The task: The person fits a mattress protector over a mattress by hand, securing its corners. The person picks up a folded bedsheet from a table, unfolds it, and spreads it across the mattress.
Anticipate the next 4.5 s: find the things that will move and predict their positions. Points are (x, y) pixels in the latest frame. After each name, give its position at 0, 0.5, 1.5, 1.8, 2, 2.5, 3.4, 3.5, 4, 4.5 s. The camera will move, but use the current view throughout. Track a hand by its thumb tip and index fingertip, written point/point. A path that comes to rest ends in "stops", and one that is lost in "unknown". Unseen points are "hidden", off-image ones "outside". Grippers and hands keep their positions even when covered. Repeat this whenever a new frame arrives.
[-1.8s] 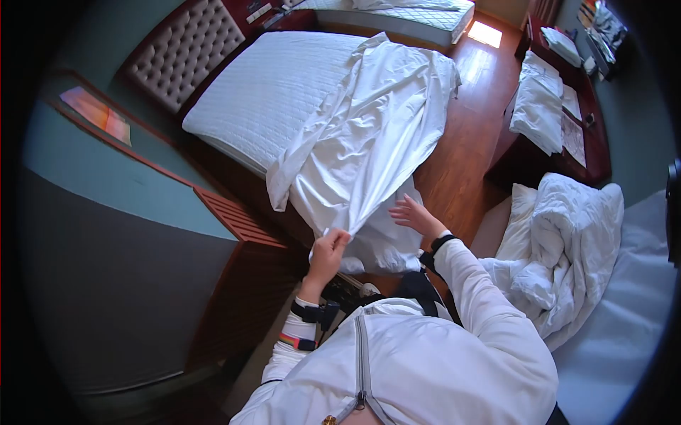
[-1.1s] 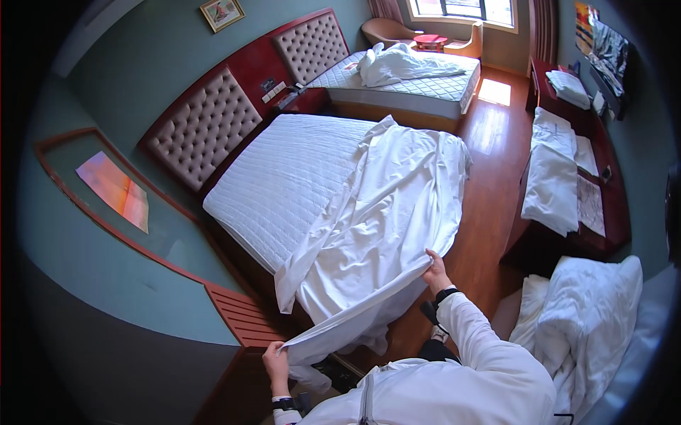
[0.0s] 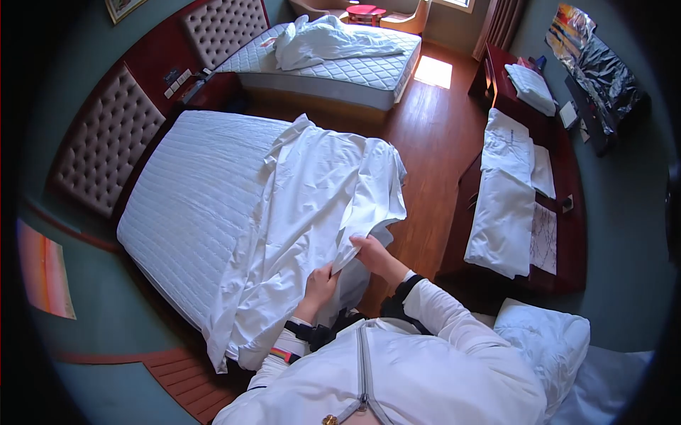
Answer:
white bedsheet: (311, 223) (315, 204) (297, 222) (283, 233) (262, 237) (268, 260) (272, 247) (266, 240) (261, 229) (244, 227)
left hand: (338, 271)/(336, 267) (287, 264)/(286, 257) (275, 249)/(271, 245) (290, 267)/(289, 266) (268, 268)/(269, 264) (265, 295)/(262, 294) (238, 312)/(240, 312) (204, 290)/(202, 291) (291, 227)/(273, 218) (236, 211)/(227, 199)
right hand: (352, 238)/(348, 235) (366, 189)/(369, 189) (390, 186)/(389, 188) (335, 90)/(333, 87) (224, 176)/(219, 172) (295, 285)/(285, 278) (293, 221)/(283, 225) (292, 217)/(283, 218) (275, 207)/(268, 207) (232, 174)/(227, 199)

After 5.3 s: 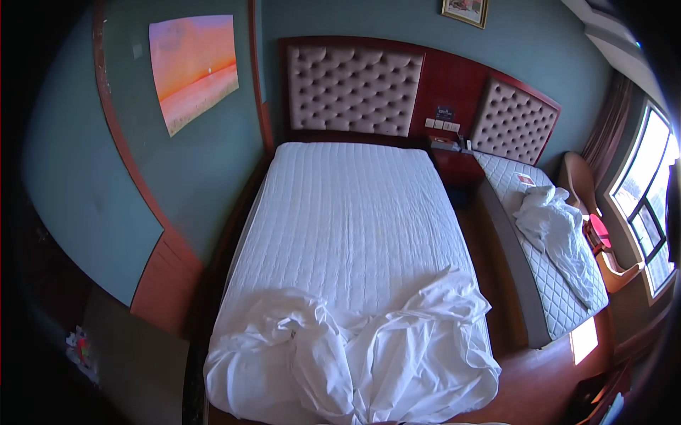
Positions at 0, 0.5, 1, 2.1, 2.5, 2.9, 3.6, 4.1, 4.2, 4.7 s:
white bedsheet: (351, 351) (358, 261) (354, 311) (425, 334) (418, 323) (435, 319) (446, 303) (495, 284) (502, 288) (483, 274)
left hand: (347, 414)/(351, 412) (324, 205)/(299, 173) (336, 419)/(333, 413) outside outside (427, 411)/(424, 414) (516, 340)/(507, 337) (548, 313)/(545, 312) (555, 309)/(553, 309) (556, 289)/(549, 288)
right hand: (362, 389)/(359, 392) (451, 139)/(438, 116) (399, 407)/(396, 409) (490, 388)/(486, 381) (492, 369)/(488, 368) (514, 366)/(510, 366) (536, 364)/(530, 365) (553, 324)/(548, 317) (556, 309)/(553, 299) (551, 287)/(549, 285)

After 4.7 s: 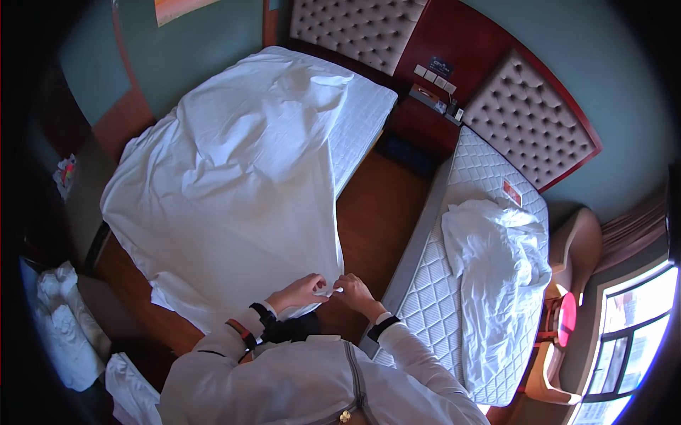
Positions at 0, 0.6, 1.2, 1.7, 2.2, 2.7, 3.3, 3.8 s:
white bedsheet: (234, 186) (243, 178) (282, 163) (298, 148) (300, 132) (286, 130) (294, 121) (312, 107)
left hand: (327, 300)/(323, 290) (332, 275)/(328, 274) (372, 242)/(367, 240) (392, 212)/(384, 211) (391, 204)/(383, 203) (392, 168)/(388, 168) (390, 152)/(383, 151) (403, 137)/(398, 135)
right hand: (337, 295)/(336, 290) (345, 262)/(344, 258) (376, 232)/(372, 231) (392, 201)/(390, 198) (390, 187)/(389, 184) (397, 162)/(394, 159) (398, 134)/(395, 132) (398, 128)/(397, 125)

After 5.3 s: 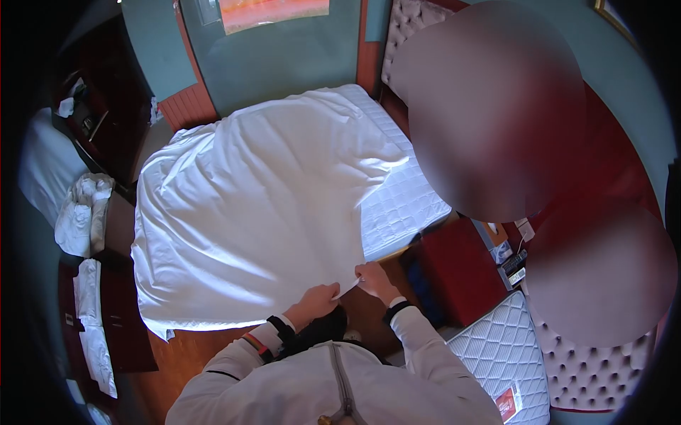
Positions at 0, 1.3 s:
white bedsheet: (261, 207) (300, 166)
left hand: (336, 300)/(335, 296) (363, 238)/(363, 234)
right hand: (360, 278)/(360, 276) (429, 183)/(433, 180)

